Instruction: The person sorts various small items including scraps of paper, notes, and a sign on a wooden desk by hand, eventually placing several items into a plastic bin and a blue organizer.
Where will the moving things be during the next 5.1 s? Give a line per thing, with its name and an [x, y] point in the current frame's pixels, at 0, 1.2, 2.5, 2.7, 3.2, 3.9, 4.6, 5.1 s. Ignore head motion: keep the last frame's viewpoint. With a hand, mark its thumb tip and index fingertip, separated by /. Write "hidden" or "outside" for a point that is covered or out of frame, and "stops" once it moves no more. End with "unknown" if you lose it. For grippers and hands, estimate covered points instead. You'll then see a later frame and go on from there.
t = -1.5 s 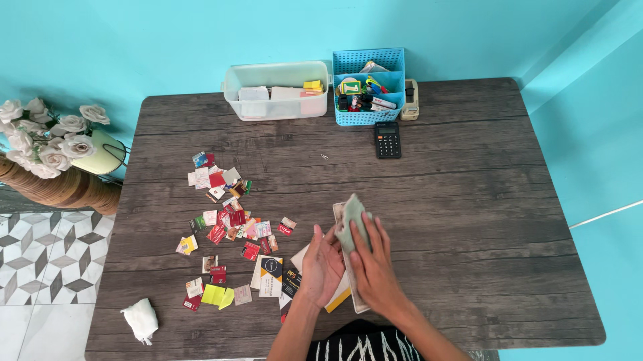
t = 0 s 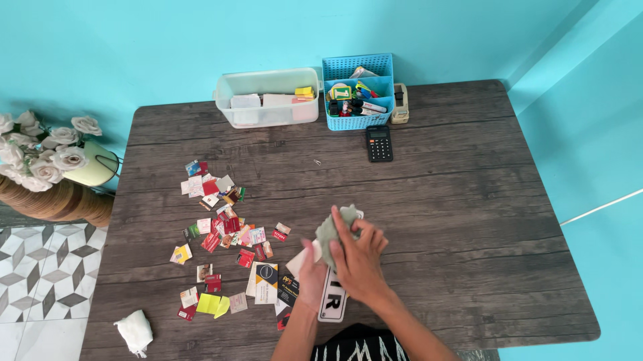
white KASIR sign: [337, 276] [361, 133] [357, 120] stops
green cleaning cloth: [337, 233] [398, 243] [398, 243] [398, 243] [398, 243] [398, 243] [403, 242] [330, 255]
yellow receipt book: [301, 262] [301, 262] [301, 262] [301, 262] [301, 262] [323, 275] [326, 246] [329, 231]
left hand: [306, 238]/[348, 230] [323, 143]/[322, 141] [324, 136]/[322, 129] [325, 138]/[321, 130] [310, 209]/[308, 200] [321, 285]/[312, 266] [286, 244]/[323, 236] [296, 240]/[332, 231]
right hand: [334, 243]/[335, 212] [394, 139]/[395, 136] [380, 140]/[401, 126] [365, 159]/[393, 138] [354, 211]/[372, 184] [340, 283]/[346, 266] [385, 247]/[394, 224] [342, 286]/[336, 252]

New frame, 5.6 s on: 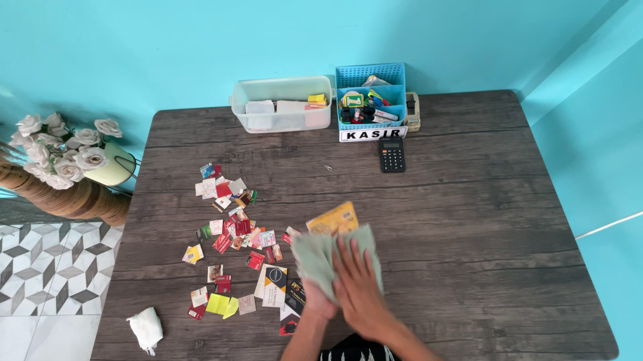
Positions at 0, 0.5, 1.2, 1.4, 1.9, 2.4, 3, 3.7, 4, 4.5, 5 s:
green cleaning cloth: [332, 259] [360, 254] [362, 255] [344, 277] [336, 241] [361, 235] [384, 250] [366, 246] [354, 246] [374, 230] [390, 242]
yellow receipt book: [337, 231] [336, 251] [337, 262] [349, 255] [346, 284] [348, 270] [344, 249] [364, 300] [354, 291] [361, 269] [367, 274]
left hand: [304, 256]/[331, 238] [320, 241]/[340, 237] [323, 255]/[349, 246] [306, 258]/[354, 244] [326, 255]/[362, 240] [334, 251]/[354, 230] [335, 252]/[340, 238] [335, 284]/[354, 275] [346, 264]/[353, 251] [338, 253]/[352, 247] [349, 254]/[361, 256]
right hand: [337, 282]/[337, 249] [363, 261]/[365, 234] [360, 290]/[356, 252] [343, 299]/[330, 273] [345, 258]/[346, 225] [353, 271]/[359, 239] [382, 252]/[373, 251] [374, 245]/[374, 246] [357, 269]/[357, 239] [378, 241]/[381, 226] [388, 232]/[380, 223]

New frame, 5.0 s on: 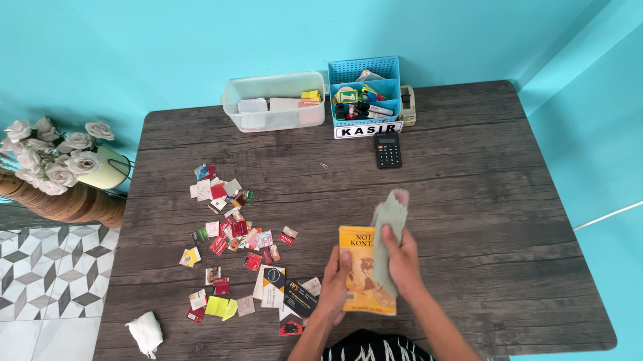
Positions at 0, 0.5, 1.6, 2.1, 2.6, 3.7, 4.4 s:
green cleaning cloth: [388, 236] [342, 287] [360, 246] [397, 275] [424, 274] [424, 274] hidden
yellow receipt book: [366, 270] [333, 256] [347, 252] [332, 223] [349, 181] [362, 76] [360, 78]
left hand: [346, 251]/[358, 252] [312, 239]/[343, 233] [339, 240]/[361, 229] [318, 211]/[329, 201] [341, 166]/[321, 166] [327, 83]/[334, 76] [331, 79]/[337, 70]
right hand: [384, 227]/[376, 218] [344, 292]/[350, 262] [356, 238]/[370, 215] [399, 284]/[392, 261] [374, 206]/[372, 192] [385, 78]/[384, 63] [383, 75]/[379, 72]

